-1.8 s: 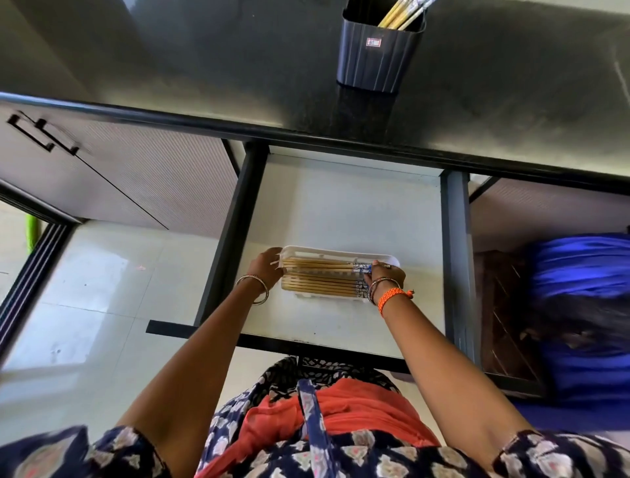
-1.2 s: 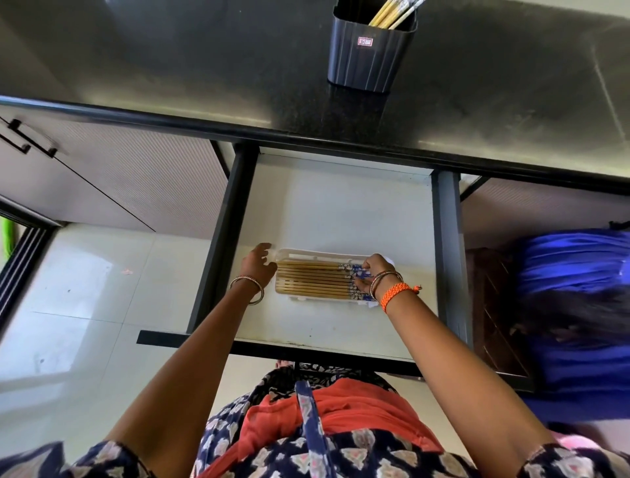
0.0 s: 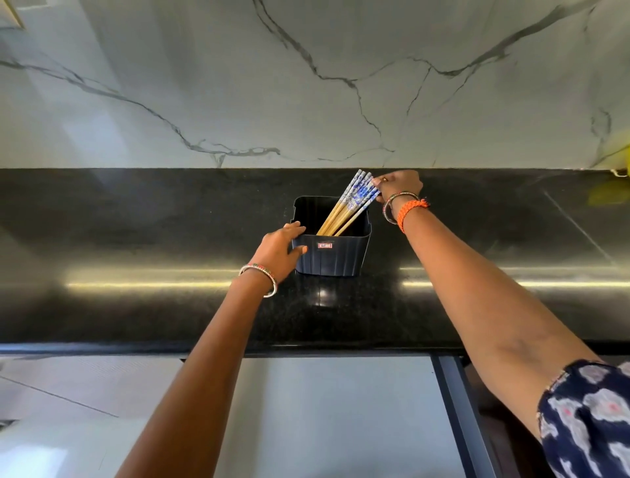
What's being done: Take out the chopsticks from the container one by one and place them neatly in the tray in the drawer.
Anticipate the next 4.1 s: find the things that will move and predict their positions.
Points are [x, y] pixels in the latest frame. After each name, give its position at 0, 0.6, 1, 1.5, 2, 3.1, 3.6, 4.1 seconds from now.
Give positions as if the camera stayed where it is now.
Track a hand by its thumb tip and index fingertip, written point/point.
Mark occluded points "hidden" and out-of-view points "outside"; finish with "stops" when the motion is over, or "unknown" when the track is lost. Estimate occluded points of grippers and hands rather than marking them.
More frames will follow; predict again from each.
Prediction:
pair of wooden chopsticks with blue-white ends: [351, 217] [399, 212] [361, 351] [298, 440] outside outside hidden hidden
left hand: [303, 246]/[302, 223] [288, 273]/[286, 235] [283, 351]/[298, 349] [272, 412]/[273, 463] outside outside [305, 259]/[315, 240] [302, 234]/[313, 228]
right hand: [373, 182]/[377, 184] [466, 183]/[463, 178] [446, 360]/[443, 348] [330, 472]/[324, 469] outside outside [402, 225]/[388, 218] [371, 187]/[371, 193]

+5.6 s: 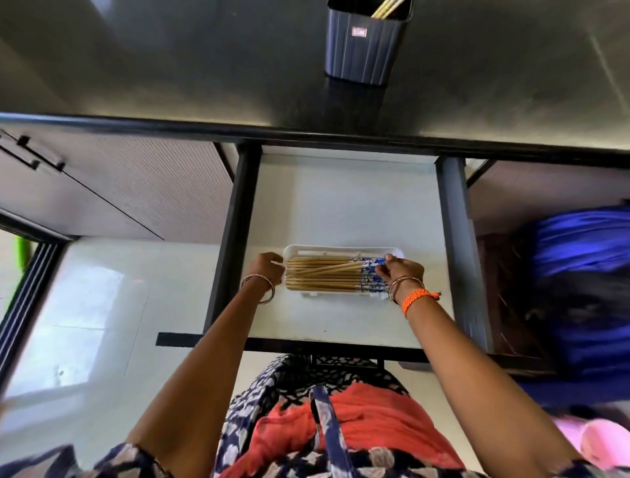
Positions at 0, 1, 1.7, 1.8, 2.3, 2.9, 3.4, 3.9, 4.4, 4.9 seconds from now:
pair of wooden chopsticks with blue-white ends: hidden outside outside outside outside [356, 240] [336, 263] [335, 262] hidden hidden
left hand: [281, 273]/[284, 266] [295, 174]/[299, 174] [333, 30]/[342, 7] [333, 29]/[343, 6] [335, 36]/[344, 11] [286, 240]/[283, 233] [287, 265]/[282, 259] [281, 265]/[280, 261] [311, 110]/[315, 107] outside
right hand: [383, 258]/[383, 261] [379, 192]/[375, 195] outside outside outside [408, 232]/[411, 232] [378, 262]/[382, 263] [374, 270]/[383, 263] [414, 99]/[405, 102] outside

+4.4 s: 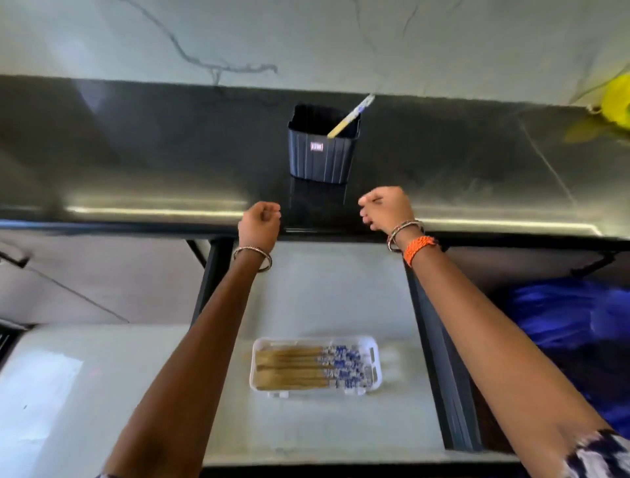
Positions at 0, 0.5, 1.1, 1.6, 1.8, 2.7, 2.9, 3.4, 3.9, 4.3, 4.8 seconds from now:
pair of wooden chopsticks with blue-white ends: [342, 125] [337, 130] [348, 107] [331, 189] [322, 307] [313, 354] [309, 354] hidden hidden hidden hidden
left hand: [275, 215]/[279, 211] [291, 119]/[295, 111] [288, 137]/[298, 128] [248, 231]/[259, 222] [238, 318]/[250, 320] [252, 349]/[254, 363] [257, 346]/[255, 352] [257, 346]/[261, 356] [255, 344]/[252, 357] [257, 345]/[257, 356] [258, 347]/[260, 367]
right hand: [367, 204]/[358, 208] [364, 93]/[366, 99] [381, 61]/[376, 64] [394, 169]/[389, 164] [375, 291]/[372, 284] [366, 352]/[353, 348] [352, 367]/[350, 352] [355, 364]/[351, 347] [362, 366]/[350, 360] [353, 366]/[339, 362] [347, 366]/[340, 375]

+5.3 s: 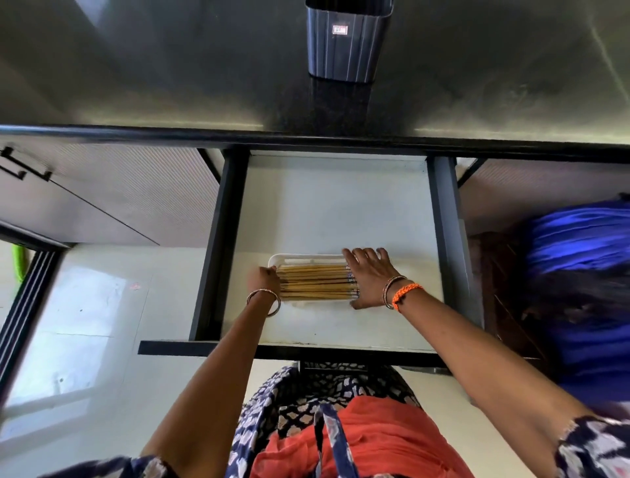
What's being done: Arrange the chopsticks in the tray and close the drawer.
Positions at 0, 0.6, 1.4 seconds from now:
white plastic tray: [328, 278] [329, 291] hidden
kitchen drawer with black rim and white base: [335, 249] [331, 261] [337, 170]
left hand: [272, 267]/[273, 280] [304, 369]/[306, 352] [309, 184]/[313, 147]
right hand: [351, 306]/[345, 249] [338, 364]/[338, 353] [350, 176]/[342, 140]

